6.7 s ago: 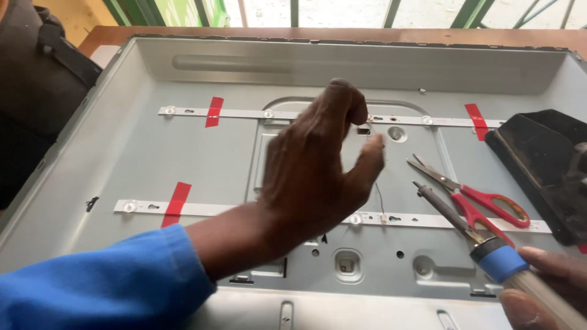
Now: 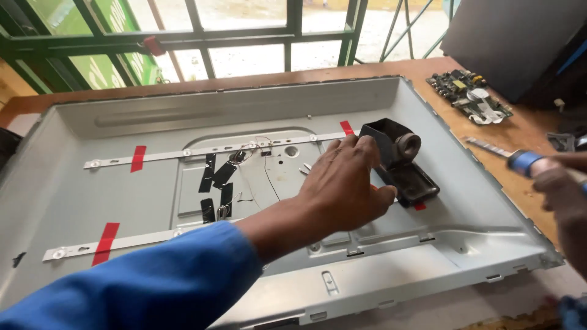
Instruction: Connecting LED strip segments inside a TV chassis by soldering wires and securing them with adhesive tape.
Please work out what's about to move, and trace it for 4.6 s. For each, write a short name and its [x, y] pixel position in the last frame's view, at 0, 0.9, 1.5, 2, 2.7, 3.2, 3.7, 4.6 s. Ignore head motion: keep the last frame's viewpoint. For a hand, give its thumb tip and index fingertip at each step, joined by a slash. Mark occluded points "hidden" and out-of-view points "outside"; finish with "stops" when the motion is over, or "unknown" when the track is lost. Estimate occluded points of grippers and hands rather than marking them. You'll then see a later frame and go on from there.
soldering iron with blue collar: [525, 162] [490, 170] [550, 141] hidden hidden hidden hidden [411, 14]
black soldering iron stand: [401, 160] [405, 141] [510, 137] [502, 136] [488, 135] stops
red-handled scissors: [309, 171] [309, 171] [322, 184] [362, 211] [419, 199] [357, 167] [181, 174] outside
bundle of solder wire: [223, 214] [223, 214] [223, 214] [223, 214] [223, 214] hidden hidden [233, 144]
left hand: [391, 191]/[378, 165] [380, 283]/[379, 244] [374, 208]/[382, 200] [383, 242]/[386, 199] [457, 225]/[460, 205] [244, 219]/[231, 200] [230, 231]/[220, 203] [209, 168]/[224, 137]
right hand: [553, 176]/[537, 187] [408, 178]/[425, 158] [514, 164]/[518, 175] unknown

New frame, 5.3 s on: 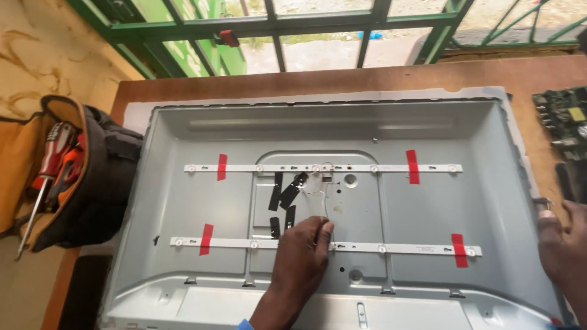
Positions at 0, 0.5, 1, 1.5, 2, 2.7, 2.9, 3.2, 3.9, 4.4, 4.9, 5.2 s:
roll of red tape: [67, 148] [67, 148] [67, 148] [67, 148] [67, 148] [67, 148] [67, 148] [67, 148] [67, 148] [56, 159] [47, 168] [8, 166]
left hand: [331, 224]/[331, 229] [324, 256]/[315, 234] [321, 314]/[328, 300] outside/[311, 251] outside/[326, 258] [323, 305]/[321, 256] [306, 290]/[313, 265] [312, 329]/[309, 271] [56, 200]/[61, 184] [38, 137]/[62, 131] [36, 165]/[39, 155] outside
right hand: [549, 212]/[564, 202] [353, 221]/[347, 209] [357, 254]/[349, 243] [351, 276]/[338, 245] [355, 282]/[338, 246] [350, 282]/[344, 251] [347, 297]/[346, 266] [319, 295]/[309, 274] [137, 219]/[144, 215] [48, 126]/[65, 114] [59, 173]/[76, 158] [46, 160]/[52, 146]

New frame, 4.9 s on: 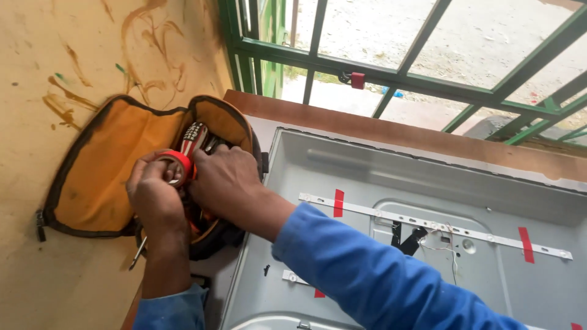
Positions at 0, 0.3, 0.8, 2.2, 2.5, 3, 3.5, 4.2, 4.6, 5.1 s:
red-handled scissors: hidden hidden [468, 303] outside outside outside outside outside outside outside
roll of red tape: [174, 169] [167, 165] [420, 308] outside outside outside outside outside outside [500, 294]
left hand: [165, 163]/[168, 153] [152, 159]/[149, 144] [424, 316]/[418, 292] outside outside outside outside outside outside [504, 315]/outside
right hand: [193, 179]/[204, 164] [209, 167]/[207, 152] [422, 313]/[477, 324] outside/[525, 318] outside outside outside outside outside [497, 313]/[506, 318]

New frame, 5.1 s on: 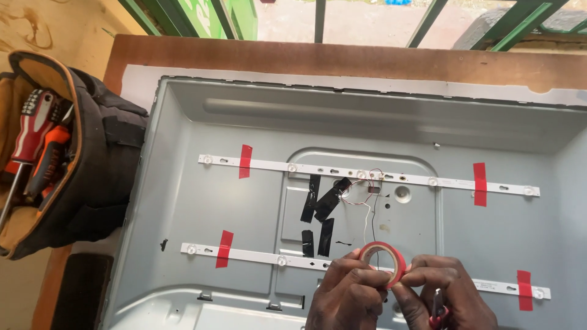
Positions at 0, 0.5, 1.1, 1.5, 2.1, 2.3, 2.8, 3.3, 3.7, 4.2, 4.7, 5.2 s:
red-handled scissors: [438, 312] [447, 324] outside [445, 329] outside outside [460, 315] [536, 320] [502, 261] [482, 264] [453, 250] [451, 251]
roll of red tape: [382, 264] [386, 267] [388, 280] [385, 288] [393, 298] [382, 290] [392, 283] [391, 315] [364, 285] [328, 283] [290, 276] [272, 265]
left hand: [385, 288]/[374, 310] [393, 290]/[381, 311] [377, 296]/[381, 324] [377, 308]/outside [373, 315]/outside [375, 308]/[372, 325] [396, 309]/[395, 304] [423, 324]/[422, 304] [368, 275]/[370, 271] [326, 257]/[340, 256] [273, 243]/[301, 241] [266, 242]/[287, 236]
right hand: [396, 277]/[402, 283] [399, 281]/[411, 275] [414, 290]/[410, 274] [412, 303]/[415, 298] outside outside [417, 292]/[413, 285] [463, 291]/[454, 295] [485, 226]/[450, 239] [467, 257]/[441, 228] [470, 264]/[430, 234] [453, 283]/[433, 234]

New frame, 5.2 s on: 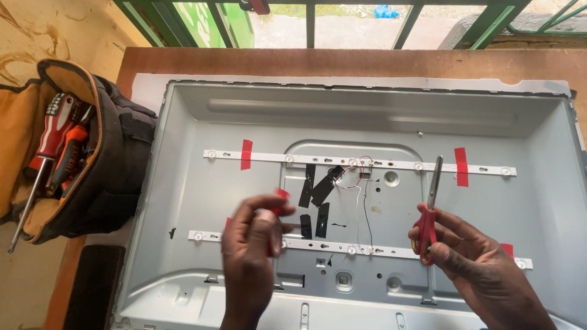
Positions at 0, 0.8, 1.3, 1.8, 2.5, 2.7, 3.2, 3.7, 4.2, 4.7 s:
red-handled scissors: [429, 213] [427, 211] [422, 226] [413, 270] [422, 256] [450, 234] [445, 239] stops
roll of red tape: [273, 234] [313, 251] [316, 256] [360, 249] [360, 253] [366, 256] [398, 272] [396, 261] hidden hidden
cut piece of red tape: hidden hidden hidden hidden [375, 214] [383, 213] [422, 239] [414, 228] [401, 180] [392, 167]
left hand: [267, 214]/[286, 208] [315, 257]/[321, 252] [325, 260]/[327, 246] [375, 253]/[377, 208] [377, 257]/[378, 206] [382, 262]/[398, 236] [411, 281]/[432, 266] [412, 269]/[424, 256] [380, 249]/[384, 227] [383, 221]/[392, 188]
right hand: [438, 249]/[420, 210] [434, 238]/[417, 216] [423, 257]/[408, 226] [435, 300]/[396, 264] [438, 277]/[432, 253] [468, 256]/[463, 253] [424, 238]/[415, 231] [420, 219]/[421, 225] [403, 172]/[405, 178] [394, 157]/[397, 161]

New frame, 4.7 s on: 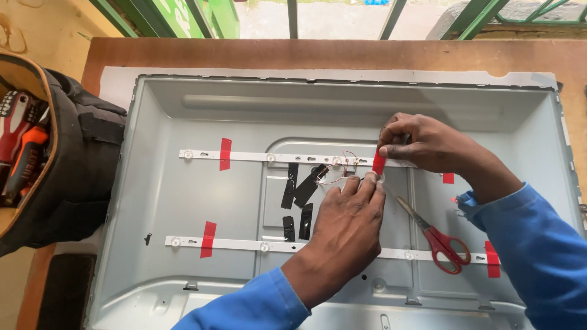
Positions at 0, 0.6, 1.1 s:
cut piece of red tape: [379, 162] [390, 157] [380, 171]
right hand: [380, 152]/[384, 156] [390, 149]/[396, 154] [383, 166]/[384, 165]

